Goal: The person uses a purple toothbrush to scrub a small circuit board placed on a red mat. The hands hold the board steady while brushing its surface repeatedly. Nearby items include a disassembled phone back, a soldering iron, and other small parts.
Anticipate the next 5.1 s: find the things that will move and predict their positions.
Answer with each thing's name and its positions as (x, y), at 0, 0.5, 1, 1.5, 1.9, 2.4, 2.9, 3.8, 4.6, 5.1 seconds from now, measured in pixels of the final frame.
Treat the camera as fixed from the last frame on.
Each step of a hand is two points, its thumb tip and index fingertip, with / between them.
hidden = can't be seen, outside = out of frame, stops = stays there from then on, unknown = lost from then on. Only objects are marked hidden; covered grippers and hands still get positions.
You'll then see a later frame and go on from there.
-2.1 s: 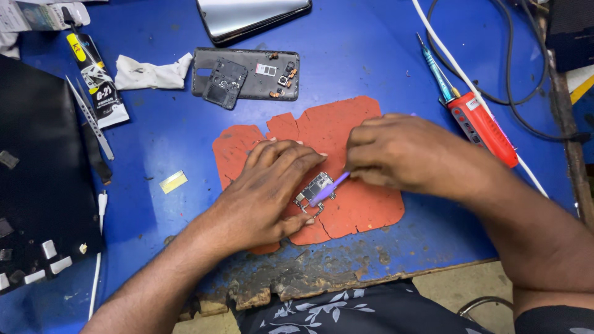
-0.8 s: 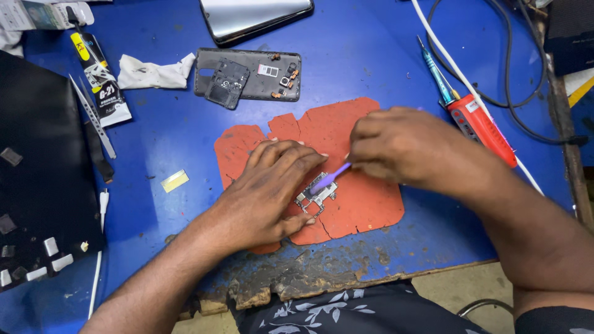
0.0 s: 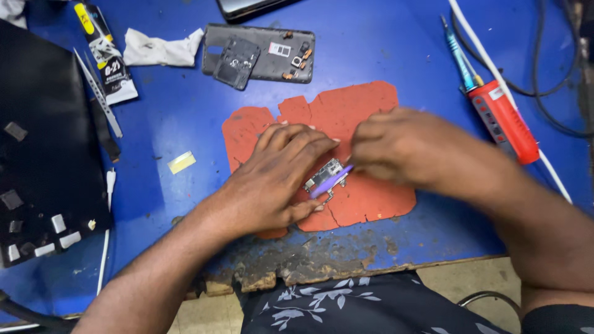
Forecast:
purple toothbrush: (341, 175) (341, 162) (350, 160) (335, 178) (348, 166) (338, 176) (356, 156) (359, 158) (341, 176) (352, 156)
right hand: (368, 177)/(357, 165) (369, 167)/(364, 156) (371, 165)/(365, 156) (364, 173)/(363, 162) (370, 173)/(360, 160) (372, 175)/(365, 162) (378, 163)/(371, 151) (378, 164)/(372, 152) (376, 173)/(369, 159) (373, 163)/(364, 151)

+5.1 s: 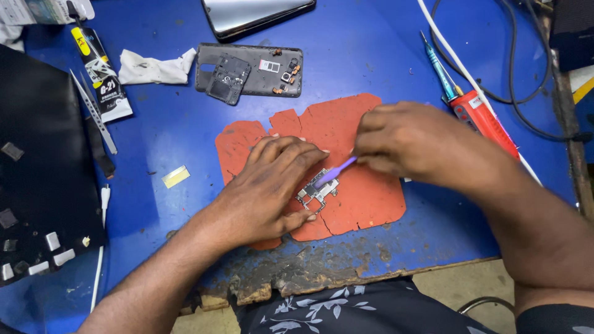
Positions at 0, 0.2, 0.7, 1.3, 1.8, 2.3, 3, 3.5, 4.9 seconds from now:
purple toothbrush: (343, 166) (337, 181) (329, 179) (335, 169) (333, 180) (330, 178) (328, 189) (357, 150) (347, 169)
left hand: (306, 217)/(321, 154) (310, 217)/(322, 154) (309, 218)/(322, 155) (306, 217)/(320, 154) (311, 218)/(320, 154) (307, 218)/(320, 155) (311, 217)/(319, 153) (310, 218)/(319, 155) (313, 214)/(317, 169)
right hand: (363, 172)/(355, 160) (364, 183)/(354, 171) (356, 183)/(342, 168) (355, 174)/(348, 164) (359, 185)/(348, 172) (359, 183)/(342, 167) (353, 184)/(351, 173) (384, 146)/(374, 135) (365, 173)/(356, 163)

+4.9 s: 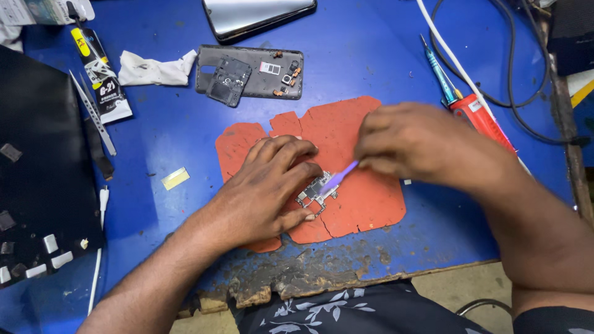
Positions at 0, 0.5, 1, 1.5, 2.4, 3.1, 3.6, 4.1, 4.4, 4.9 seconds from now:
purple toothbrush: (346, 171) (334, 184) (351, 162) (332, 186) (333, 181) (339, 188) (339, 171) (337, 173) (336, 174) (328, 180)
right hand: (365, 175)/(355, 165) (365, 179)/(356, 168) (367, 165)/(362, 153) (361, 181)/(357, 167) (364, 181)/(354, 166) (370, 181)/(359, 170) (361, 174)/(353, 162) (357, 177)/(347, 165) stops

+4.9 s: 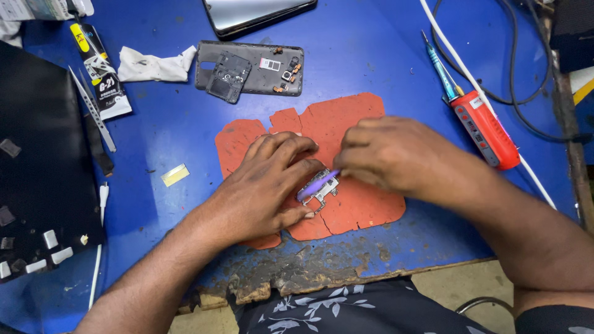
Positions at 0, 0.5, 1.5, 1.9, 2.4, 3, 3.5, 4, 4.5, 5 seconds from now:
purple toothbrush: (328, 177) (343, 161) (337, 165) (326, 178) (341, 162) (345, 160) (332, 175) (344, 162) (344, 167) (337, 177)
right hand: (360, 176)/(348, 162) (362, 164)/(353, 151) (359, 167)/(350, 155) (357, 175)/(344, 160) (361, 165)/(354, 153) (361, 163)/(358, 150) (367, 173)/(359, 161) (364, 166)/(357, 153) (367, 173)/(360, 162) (367, 173)/(364, 161)

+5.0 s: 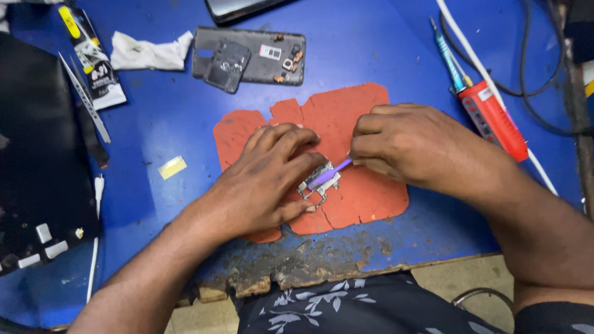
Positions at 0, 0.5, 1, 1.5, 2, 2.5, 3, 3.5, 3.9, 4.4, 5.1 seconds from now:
purple toothbrush: (339, 168) (357, 149) (338, 163) (340, 160) (351, 158) (337, 169) (353, 156) (335, 173) (339, 165) (331, 173) (335, 177)
right hand: (370, 165)/(367, 152) (378, 153)/(371, 140) (369, 165)/(358, 153) (372, 162)/(362, 150) (372, 161)/(363, 151) (375, 167)/(362, 152) (374, 160)/(368, 147) (371, 170)/(366, 156) (368, 169)/(359, 157) (368, 172)/(353, 158) (362, 179)/(349, 164)

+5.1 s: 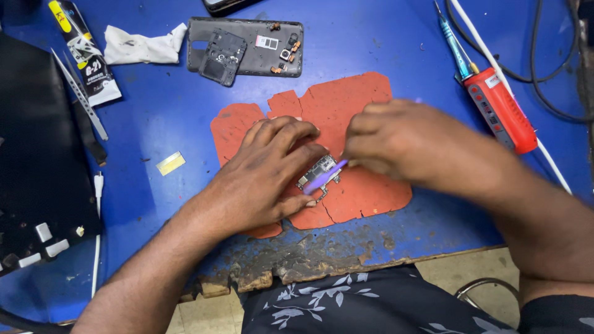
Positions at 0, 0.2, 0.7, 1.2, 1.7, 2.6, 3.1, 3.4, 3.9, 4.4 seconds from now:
purple toothbrush: (335, 169) (364, 104) (369, 100) (367, 110) (355, 126) (368, 107) (360, 128) (349, 129) (341, 133) (341, 131)
small circuit board: (319, 177) (321, 174) (320, 171) (323, 169) (313, 166) (318, 158) (317, 155) (309, 159) stops
left hand: (308, 203)/(321, 148) (317, 213)/(315, 146) (288, 167)/(312, 143) (324, 194)/(313, 139) (290, 187)/(321, 142) (299, 182)/(320, 129) (293, 177)/(316, 127) (287, 179)/(310, 133) stops
right hand: (362, 170)/(349, 156) (380, 109)/(380, 94) (389, 92)/(380, 87) (370, 111)/(383, 94) (360, 132)/(370, 111) (386, 109)/(386, 92) (375, 133)/(375, 116) (365, 131)/(366, 114) (351, 128)/(358, 120) (359, 131)/(358, 118)

